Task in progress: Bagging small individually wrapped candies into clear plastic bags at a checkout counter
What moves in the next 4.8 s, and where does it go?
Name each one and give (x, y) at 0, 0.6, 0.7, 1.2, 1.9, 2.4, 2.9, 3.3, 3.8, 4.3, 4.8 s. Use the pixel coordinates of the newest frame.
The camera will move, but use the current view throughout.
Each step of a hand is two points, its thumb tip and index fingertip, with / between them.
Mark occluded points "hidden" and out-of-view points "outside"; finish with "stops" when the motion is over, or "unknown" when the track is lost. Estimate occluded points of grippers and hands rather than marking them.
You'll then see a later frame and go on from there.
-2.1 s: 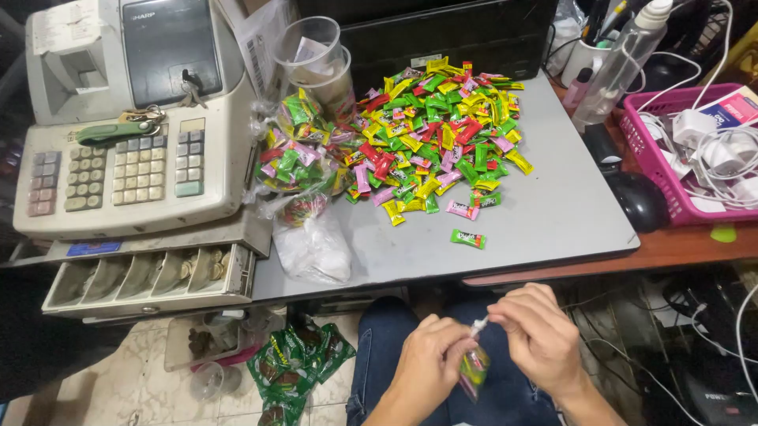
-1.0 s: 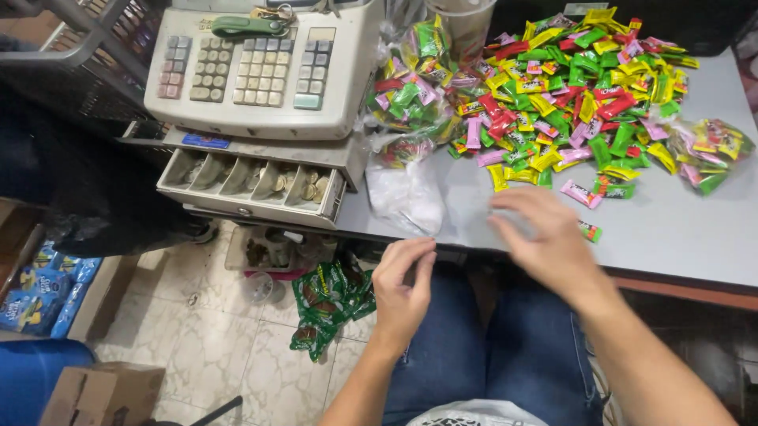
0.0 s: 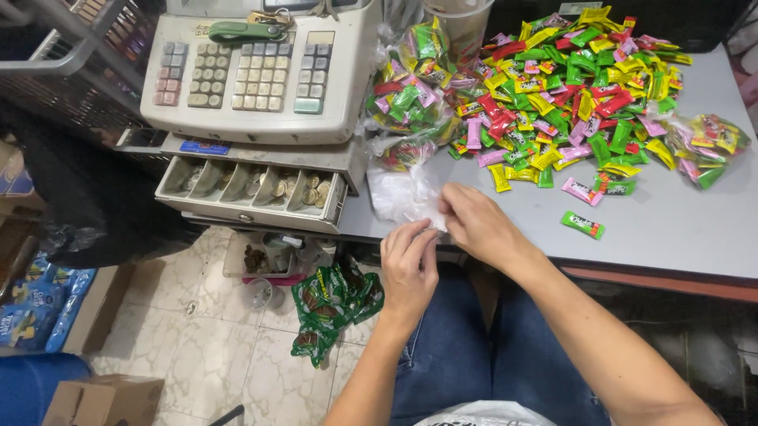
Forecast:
clear plastic bag: hidden hidden hidden hidden hidden (432, 208) (481, 217) (544, 210) (589, 307) (561, 327) (604, 292)
left hand: (434, 237)/(437, 234) (446, 241)/(447, 227) (448, 239)/(450, 224) (448, 238)/(447, 230) (442, 240)/(446, 238) (443, 235)/(446, 215) (451, 218)/(444, 219) (450, 215)/(447, 206) (571, 294)/(561, 219) (564, 309)/(562, 296) (508, 295)/(495, 305)
right hand: (450, 215)/(447, 212) (450, 212)/(455, 212) (453, 211)/(458, 211) (451, 217)/(451, 211) (432, 216)/(434, 204) (449, 208)/(458, 210) (519, 223)/(559, 220) (640, 240)/(677, 242) (696, 341)/(716, 328) (601, 283)/(615, 264) (710, 278)/outside

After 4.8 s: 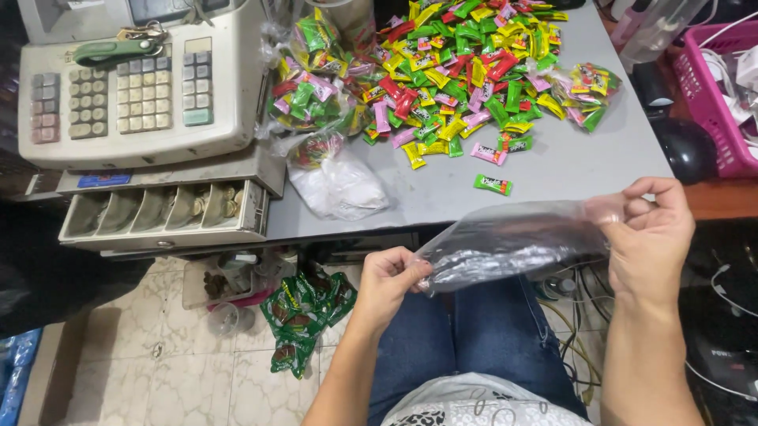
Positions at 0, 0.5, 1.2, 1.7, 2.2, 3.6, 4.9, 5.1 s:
small filled bag of candies: (585, 93) (585, 93) (585, 93) (585, 93) (585, 93) (616, 57) (620, 65) (620, 65)
clear plastic bag: (512, 244) (508, 254) (464, 306) (449, 290) (442, 279) (470, 319) (454, 286) (466, 289)
left hand: (431, 265)/(421, 277) (438, 274)/(433, 279) (462, 298)/(450, 310) (433, 278)/(421, 286) (440, 292)/(424, 272) (440, 305)/(466, 294) (458, 282)/(464, 244) (456, 294)/(473, 257)
right hand: (596, 211)/(633, 194) (583, 222)/(617, 199) (459, 312)/(477, 292) (479, 298)/(485, 303) (477, 292)/(464, 277) (599, 122)/(591, 73) (469, 279)/(452, 283) (493, 301)/(460, 299)

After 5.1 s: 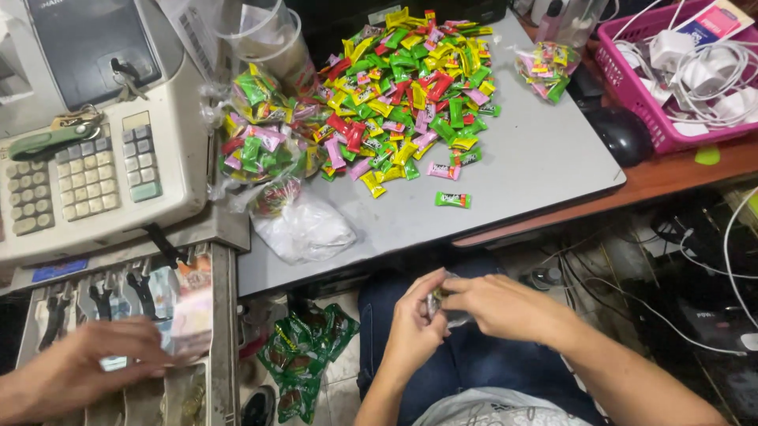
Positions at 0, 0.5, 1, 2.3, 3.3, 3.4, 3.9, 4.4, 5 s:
clear plastic bag: (448, 308) (442, 302) (440, 296) (439, 290) (444, 290) (440, 278) (406, 200) stops
left hand: (440, 315)/(449, 275) (431, 303)/(437, 274) (434, 304)/(430, 269) (439, 296)/(431, 261) (446, 294)/(434, 259) (439, 281)/(428, 244) (393, 188)/(375, 159) stops
right hand: (476, 315)/(444, 319) (452, 217)/(453, 213) (443, 198)/(428, 186) (476, 157)/(473, 149) (475, 156)/(472, 146) (467, 165)/(460, 159) stops

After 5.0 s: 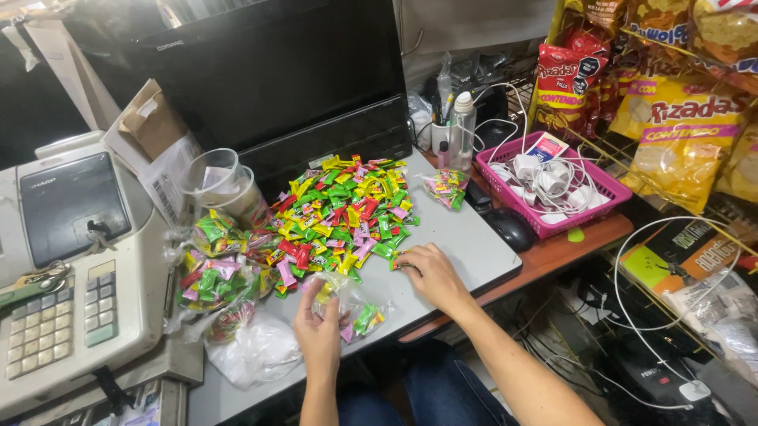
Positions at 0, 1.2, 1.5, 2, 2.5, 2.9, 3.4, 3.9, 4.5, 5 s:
clear plastic bag: (349, 306) (353, 308) (354, 309) (372, 277) (353, 257) (355, 221) (345, 188) (348, 237) (336, 216) (363, 270)
left hand: (335, 298)/(320, 279) (332, 301)/(322, 281) (336, 298)/(323, 275) (351, 279)/(354, 257) (346, 316)/(339, 298) (349, 314)/(349, 301) (347, 313)/(347, 297) (375, 312)/(379, 299) (376, 318)/(369, 304) (349, 316)/(357, 305)
right hand: (402, 268)/(396, 265) (445, 186)/(487, 137) (406, 230)/(404, 203) (376, 247)/(370, 248) (352, 216)/(349, 220) (336, 175)/(333, 178) (340, 143)/(331, 145) (341, 192)/(335, 190) (334, 189)/(327, 190) (359, 206)/(352, 208)

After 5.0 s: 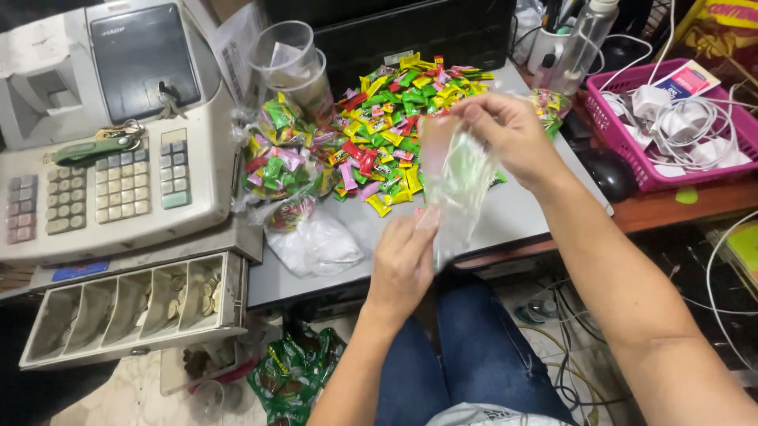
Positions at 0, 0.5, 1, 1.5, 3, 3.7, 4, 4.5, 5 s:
clear plastic bag: (455, 183) (444, 321) (439, 315) (445, 321) (445, 305) (444, 305) (445, 304) (437, 305) (437, 298)
yellow wrapped candy: hidden (483, 171) (483, 171) (483, 171) (483, 171) (474, 177) (469, 220) (433, 307) hidden
green wrapped candy: hidden (455, 175) (455, 175) (455, 175) (455, 175) (455, 175) (455, 175) (452, 174) (439, 301)
left hand: (431, 230)/(444, 220) (424, 328)/(446, 314) (427, 333)/(445, 297) (426, 323)/(442, 294) (441, 315)/(430, 275) (443, 317)/(429, 278) (443, 314)/(431, 277) (433, 315)/(424, 277) (433, 308)/(420, 271)
right hand: (465, 108)/(453, 110) (513, 189)/(506, 173) (465, 331)/(455, 333) (441, 211)/(426, 200) (477, 200)/(468, 196) (479, 184)/(469, 173) (478, 226)/(469, 219) (460, 183)/(451, 173) (436, 242)/(434, 235)

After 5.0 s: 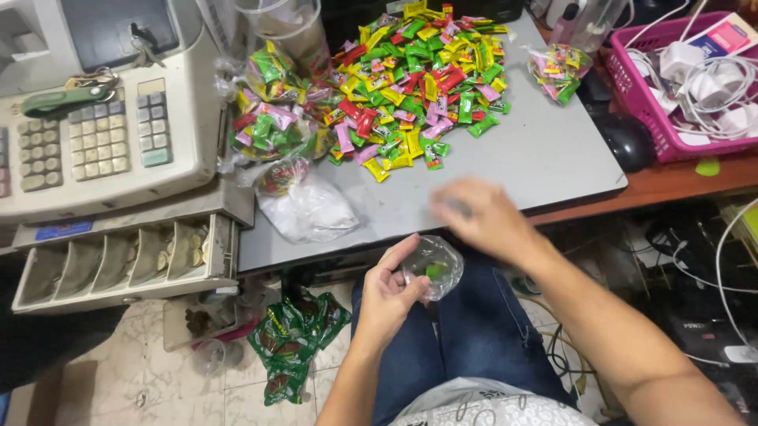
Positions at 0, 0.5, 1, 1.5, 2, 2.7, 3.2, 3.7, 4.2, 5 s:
green wrapped candy: (482, 125) (430, 194) (423, 273) hidden hidden hidden hidden hidden hidden hidden
yellow wrapped candy: hidden (435, 146) (435, 146) (454, 160) (430, 280) hidden hidden hidden hidden hidden
green wrapped candy: hidden hidden hidden hidden hidden (476, 143) (476, 143) (474, 139) (435, 271) (430, 278)
right hand: (435, 211)/(433, 203) (441, 204)/(438, 193) (425, 168)/(427, 143) (465, 148)/(459, 146) (450, 213)/(437, 193) (483, 125)/(480, 112) (441, 244)/(431, 228) (475, 151)/(490, 144) (451, 277)/(443, 270) (455, 172)/(421, 161)

